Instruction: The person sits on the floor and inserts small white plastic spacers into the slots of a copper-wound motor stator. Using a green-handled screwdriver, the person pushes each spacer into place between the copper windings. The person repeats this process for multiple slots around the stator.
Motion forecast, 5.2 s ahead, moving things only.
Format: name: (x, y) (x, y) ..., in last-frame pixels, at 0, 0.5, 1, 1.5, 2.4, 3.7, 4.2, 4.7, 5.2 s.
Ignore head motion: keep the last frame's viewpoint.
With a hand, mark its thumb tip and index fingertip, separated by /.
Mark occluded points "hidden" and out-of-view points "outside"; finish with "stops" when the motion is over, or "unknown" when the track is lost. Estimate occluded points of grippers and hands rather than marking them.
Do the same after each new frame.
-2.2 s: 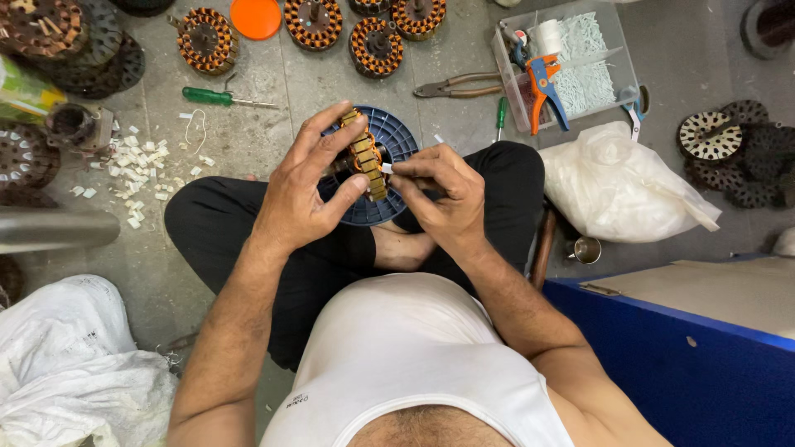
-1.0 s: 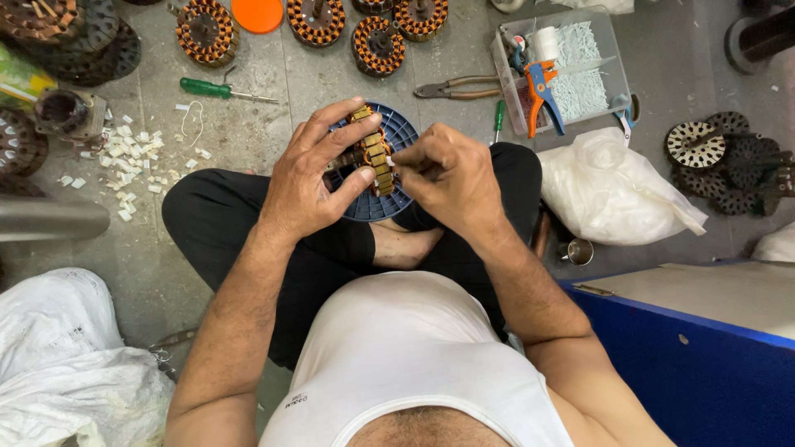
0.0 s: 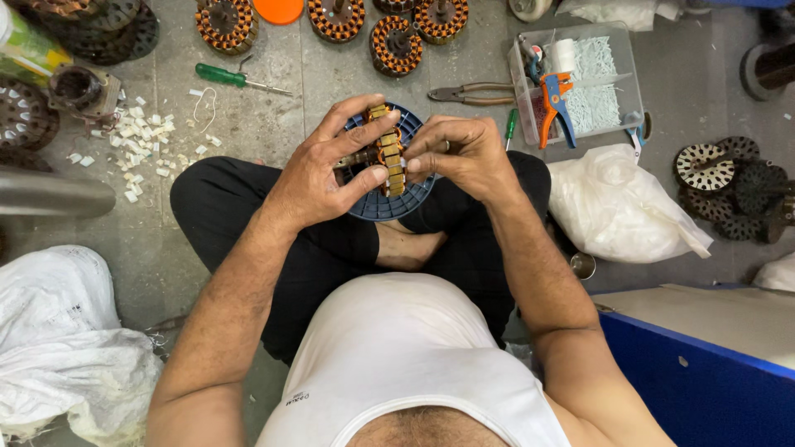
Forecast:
green-handled screwdriver: (511, 128) (511, 128) hidden hidden (524, 132) (463, 187) (474, 183) (468, 176) (474, 183)
left hand: (387, 179)/(395, 123) (382, 179)/(396, 122) (378, 178)/(395, 118) (400, 206)/(380, 93) (388, 184)/(398, 109) (391, 181)/(403, 118) (389, 179)/(398, 117) (384, 180)/(393, 119) (402, 207)/(385, 110)
right hand: (410, 164)/(411, 154) (404, 161)/(414, 153) (498, 122)/(504, 114) (504, 148)/(512, 131) (505, 131)/(529, 121) (428, 179)/(463, 171) (440, 176)/(474, 171) (428, 172)/(462, 163) (435, 178)/(468, 166)

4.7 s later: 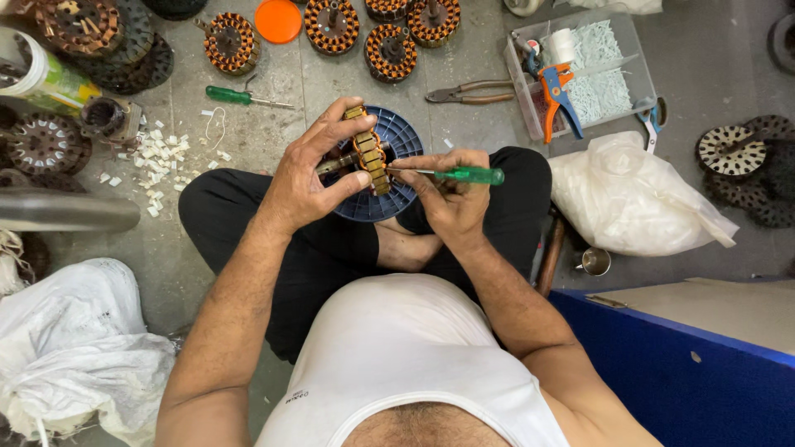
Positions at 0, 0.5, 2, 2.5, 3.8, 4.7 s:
copper-wound motor stator: (370, 150) (360, 152) (357, 140) (359, 150) (370, 150) (378, 139)
green-handled screwdriver: (452, 174) (376, 200) (283, 182) (360, 141) (445, 112) (506, 68)
left hand: (367, 182)/(370, 122) (388, 208)/(360, 114) (384, 200)/(364, 116) (387, 201)/(352, 132) (388, 209)/(358, 173) (378, 204)/(352, 158)
right hand: (413, 173)/(444, 161) (416, 177)/(445, 164) (359, 170)/(343, 145) (394, 148)/(411, 122) (401, 145)/(426, 111) (475, 125)/(482, 96)

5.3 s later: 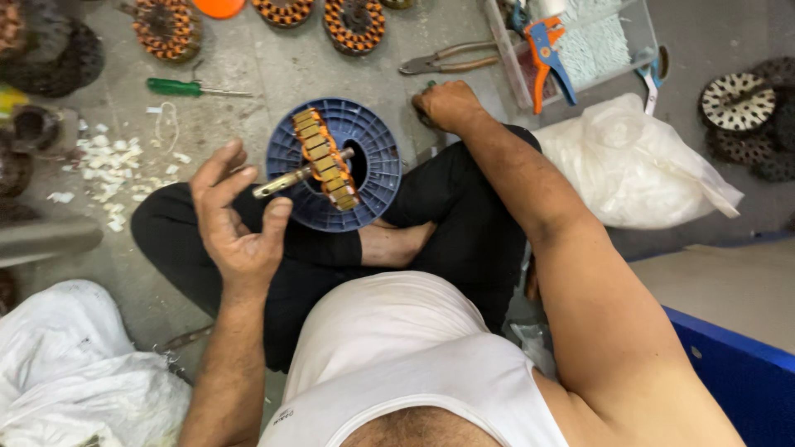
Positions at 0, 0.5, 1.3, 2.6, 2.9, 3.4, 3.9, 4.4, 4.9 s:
copper-wound motor stator: (324, 159) (324, 159) (324, 159) (324, 159) (324, 159) (363, 159) (360, 159) stops
green-handled screwdriver: (439, 111) (431, 133) stops
small white plastic spacer: hidden hidden (396, 243) (388, 253) (395, 192) (387, 150) stops
left hand: (289, 201)/(251, 171) (303, 210)/(267, 189) (384, 257)/(391, 250) (381, 265)/(379, 253) (371, 209)/(355, 199) (362, 175)/(353, 115) (360, 172)/(357, 117) stops
right hand: (426, 113)/(426, 109) (432, 117)/(427, 117) (409, 252)/(413, 250) (395, 254)/(393, 248) (410, 208)/(408, 194) (394, 169)/(395, 153) (388, 165)/(394, 157) (392, 165)/(393, 153) (388, 166)/(388, 152)

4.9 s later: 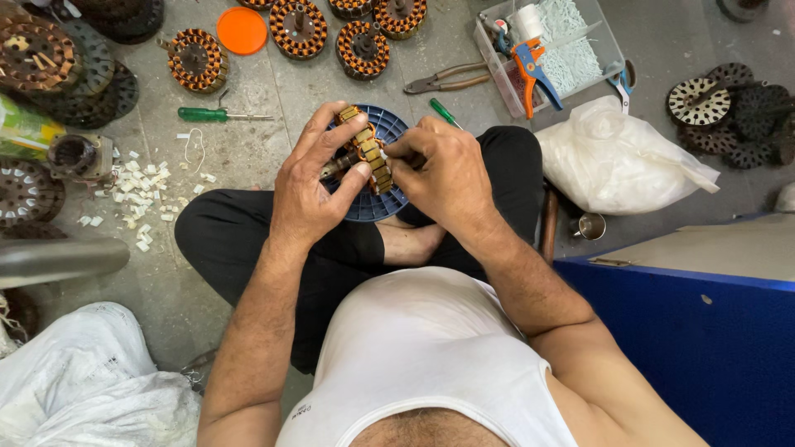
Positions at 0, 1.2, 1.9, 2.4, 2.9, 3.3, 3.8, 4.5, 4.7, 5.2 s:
copper-wound motor stator: (369, 149) (348, 159) (343, 159) (334, 156) (332, 145) (333, 155) (336, 164) (334, 162) (340, 169) (347, 165)
green-handled screwdriver: (447, 115) hidden hidden (436, 119) (436, 113) (467, 122) (419, 198) (344, 227) (422, 183) (443, 185)
left hand: (366, 172)/(362, 119) (360, 178)/(355, 124) (350, 175)/(349, 128) (374, 205)/(327, 109) (374, 205)/(338, 123) (362, 191)/(343, 127) (361, 196)/(342, 128) (358, 191)/(345, 131) stops
right hand: (392, 162)/(392, 149) (382, 162)/(379, 151) (374, 157)/(375, 141) (439, 139)/(445, 122) (443, 126)/(450, 100) (440, 134)/(459, 117) (386, 196)/(407, 182) (363, 208)/(342, 197) (390, 187)/(402, 170) (413, 185)/(435, 169)

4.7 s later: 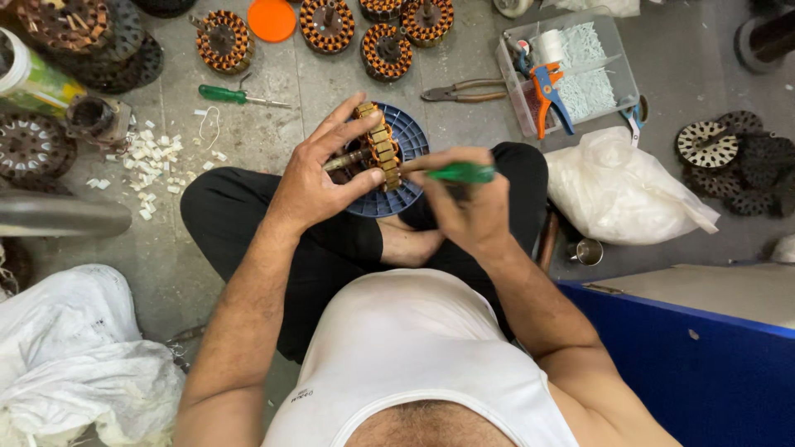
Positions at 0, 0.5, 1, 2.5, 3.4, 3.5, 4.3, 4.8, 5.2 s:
green-handled screwdriver: (450, 173) (466, 179) (459, 185) (457, 190) (451, 163) (441, 161) (454, 129) (454, 152) (473, 101)
left hand: (379, 179)/(379, 119) (377, 175)/(377, 117) (381, 171)/(381, 111) (377, 169)/(374, 120) (396, 192)/(371, 159) (396, 192)/(373, 162) (395, 195)/(369, 173) stops
right hand: (416, 174)/(432, 158) (436, 176)/(461, 162) (430, 177)/(459, 165) (415, 174)/(439, 174) (413, 158)/(441, 144) (408, 160)/(431, 142) (415, 148)/(442, 121) (411, 155)/(433, 136) (440, 127)/(455, 102)

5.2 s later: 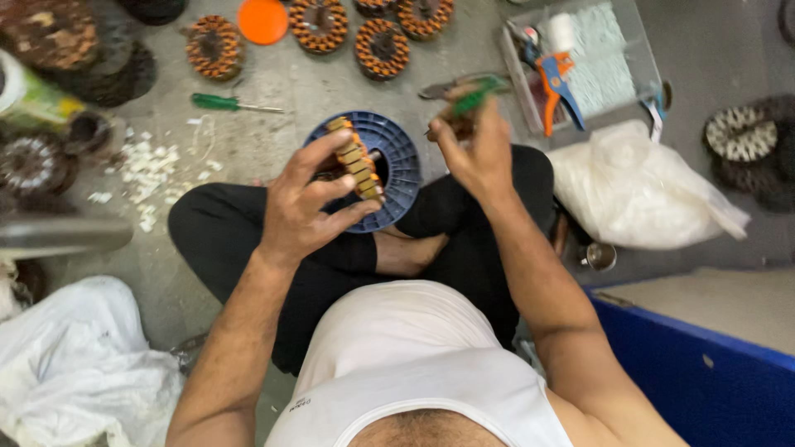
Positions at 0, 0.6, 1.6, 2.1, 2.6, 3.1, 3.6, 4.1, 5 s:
copper-wound motor stator: (356, 160) (366, 171) (374, 157) stops
green-handled screwdriver: (470, 101) (436, 137) stops
left hand: (379, 209)/(348, 182) (393, 221)/(374, 136) (275, 161)/(271, 139) (273, 161)/(266, 139) (279, 162)/(269, 138) (273, 155)/(267, 131) (279, 157)/(272, 135) (277, 156)/(269, 134) (270, 176)/(266, 160)
right hand: (435, 129)/(449, 103) (484, 134)/(489, 123) (612, 167)/(618, 165) (617, 172)/(623, 171) (624, 172)/(629, 172) (646, 159)/(651, 164) (581, 128)/(588, 118) (479, 128)/(475, 112) (483, 118)/(482, 100)

